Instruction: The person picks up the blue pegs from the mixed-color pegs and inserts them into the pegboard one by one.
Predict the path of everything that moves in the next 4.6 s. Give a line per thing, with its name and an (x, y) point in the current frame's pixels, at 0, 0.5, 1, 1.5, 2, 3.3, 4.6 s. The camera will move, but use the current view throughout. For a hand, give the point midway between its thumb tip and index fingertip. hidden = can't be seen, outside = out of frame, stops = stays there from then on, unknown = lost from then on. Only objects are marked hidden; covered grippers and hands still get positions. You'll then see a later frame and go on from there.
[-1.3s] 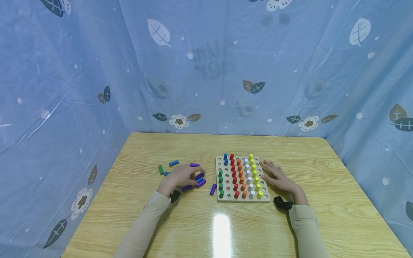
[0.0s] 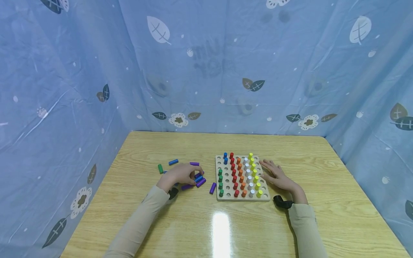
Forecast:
blue peg: (199, 178) (201, 176) (205, 172) (206, 169) (208, 166) (216, 161) (220, 158)
left hand: (200, 181) (202, 178) (206, 174) (208, 171) (210, 168) (218, 163) (223, 160)

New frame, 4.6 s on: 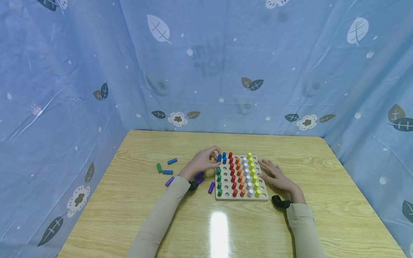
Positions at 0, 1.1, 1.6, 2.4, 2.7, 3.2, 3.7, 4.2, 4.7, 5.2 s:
blue peg: (219, 158) (224, 161) (225, 162) (225, 166) stops
left hand: (222, 160) (227, 163) (227, 165) (227, 166) (224, 165) (218, 164) (209, 164) (202, 164) (198, 167) (193, 170)

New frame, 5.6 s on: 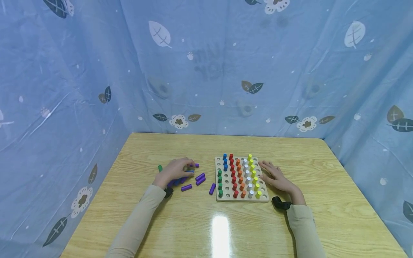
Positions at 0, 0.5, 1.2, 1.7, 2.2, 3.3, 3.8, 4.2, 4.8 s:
blue peg: (192, 170) (191, 170) (195, 168) (201, 165) (207, 164) (219, 163) (222, 165) (224, 166) (226, 169)
left hand: (195, 172) (195, 174) (198, 170) (204, 167) (210, 166) (222, 166) (226, 167) (228, 168) (229, 172)

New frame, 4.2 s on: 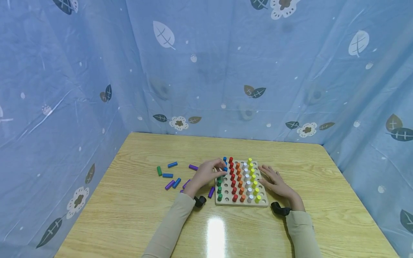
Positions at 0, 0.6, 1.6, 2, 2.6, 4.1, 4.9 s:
left hand: (228, 171) (229, 175) (229, 177) (229, 177) (229, 177) (209, 171) (193, 173)

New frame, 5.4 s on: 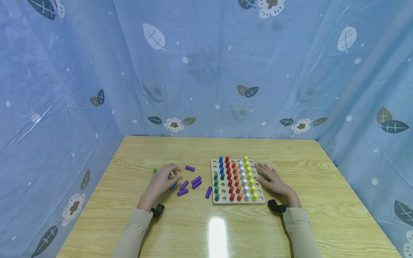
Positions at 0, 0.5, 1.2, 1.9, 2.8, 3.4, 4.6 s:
blue peg: (173, 186) (173, 186) (175, 182) (177, 180) (187, 173) (198, 170) (216, 169)
left hand: (182, 175) (177, 181) (178, 184) (180, 181) (189, 174) (200, 173) (219, 171)

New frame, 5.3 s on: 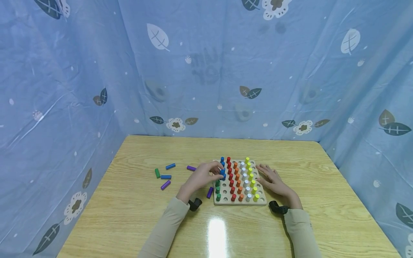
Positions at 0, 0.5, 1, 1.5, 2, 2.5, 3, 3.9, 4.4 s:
blue peg: (223, 172) (224, 175) (225, 177) (225, 180) (225, 180) stops
left hand: (225, 175) (227, 178) (228, 180) (228, 182) (228, 183) (227, 183) (226, 182) (207, 178) (195, 175)

